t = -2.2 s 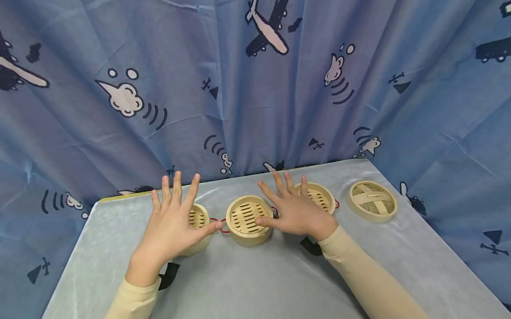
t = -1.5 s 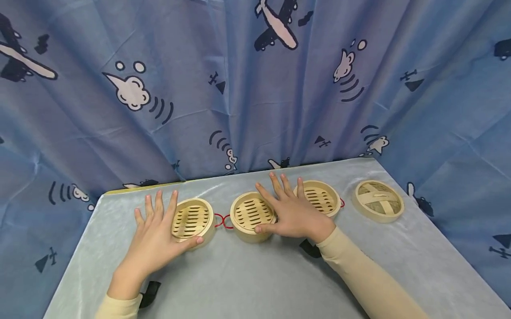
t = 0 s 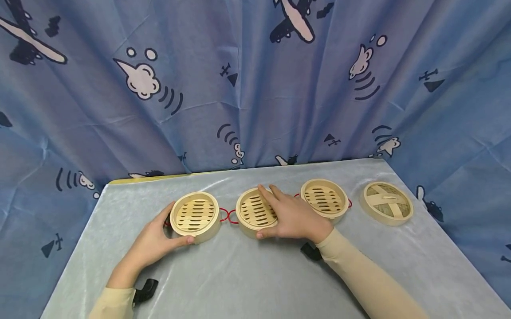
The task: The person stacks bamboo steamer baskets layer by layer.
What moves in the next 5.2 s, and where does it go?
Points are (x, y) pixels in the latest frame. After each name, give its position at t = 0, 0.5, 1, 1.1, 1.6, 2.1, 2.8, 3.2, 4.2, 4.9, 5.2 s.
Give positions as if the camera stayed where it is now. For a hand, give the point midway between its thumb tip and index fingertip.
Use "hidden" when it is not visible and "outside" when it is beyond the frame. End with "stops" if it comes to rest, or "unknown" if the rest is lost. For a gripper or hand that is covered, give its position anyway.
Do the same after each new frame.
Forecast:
bamboo steamer basket with red handles: (258, 212) (258, 212) (258, 213) (259, 213) (258, 214) (259, 209) (251, 203) (235, 202) (194, 207) (189, 208) (188, 209)
right hand: (267, 209) (266, 211) (265, 212) (264, 213) (264, 213) (266, 208) (257, 201) (241, 199) (199, 203) (192, 204) (191, 206)

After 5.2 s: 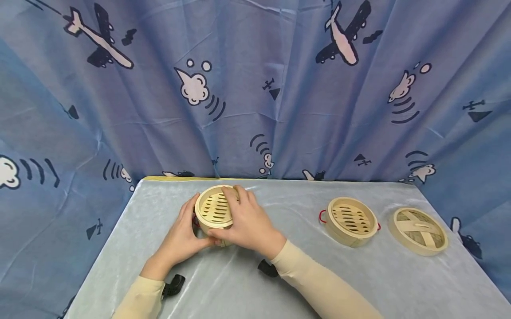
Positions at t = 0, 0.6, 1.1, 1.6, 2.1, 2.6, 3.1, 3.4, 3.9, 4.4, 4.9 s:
right hand: (226, 208) (225, 211) (233, 212) (241, 208) (263, 205) (286, 204) (305, 208) (318, 211) (342, 215) (355, 219) (361, 220)

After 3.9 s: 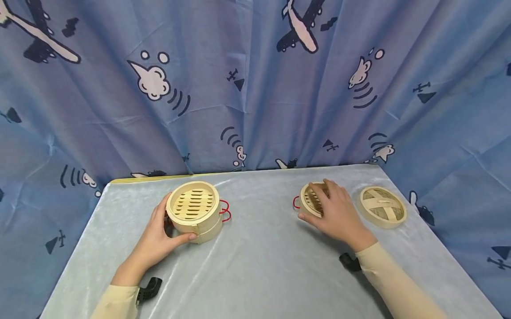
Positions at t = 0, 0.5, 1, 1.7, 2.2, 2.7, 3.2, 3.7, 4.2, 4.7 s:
bamboo steamer basket with red handles: (322, 204) (322, 204) (322, 204) (322, 204) (322, 203) (323, 202) (318, 196) (307, 192) (292, 185) (278, 181)
right hand: (313, 200) (326, 203) (331, 203) (332, 203) (332, 203) (332, 202) (329, 196) (317, 191) (304, 186) (290, 181)

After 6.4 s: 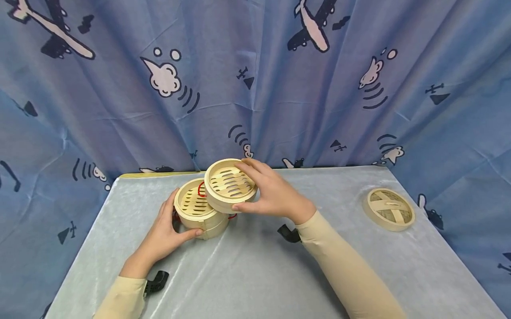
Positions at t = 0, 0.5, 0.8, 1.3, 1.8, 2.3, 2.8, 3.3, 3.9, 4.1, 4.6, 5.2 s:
bamboo steamer basket with red handles: (231, 185) (219, 187) (211, 189) (199, 191) stops
right hand: (243, 185) (231, 187) (223, 188) (210, 191) (207, 191) (205, 193) (205, 192) (223, 182) (263, 180) (275, 182) (296, 185) (319, 188)

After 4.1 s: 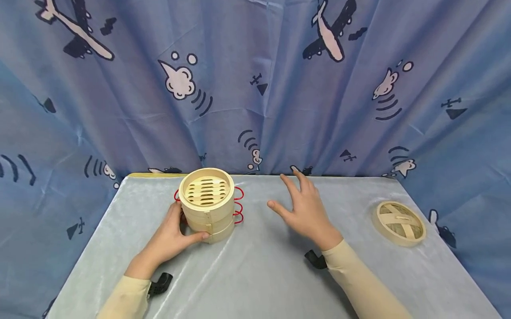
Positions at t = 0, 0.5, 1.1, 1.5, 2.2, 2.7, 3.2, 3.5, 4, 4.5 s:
right hand: (284, 189) (305, 193) (329, 197) (340, 197) (367, 202) (384, 204) (387, 207) (387, 212) (384, 216) (390, 216)

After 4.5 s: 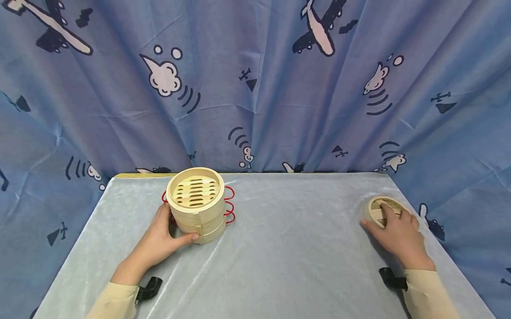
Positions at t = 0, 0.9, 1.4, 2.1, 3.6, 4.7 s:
woven bamboo steamer lid: (391, 217) (391, 218) (389, 216) (384, 215) (347, 196) (311, 184)
right hand: (381, 211) (384, 212) (382, 209) (377, 210) (344, 197) (308, 188)

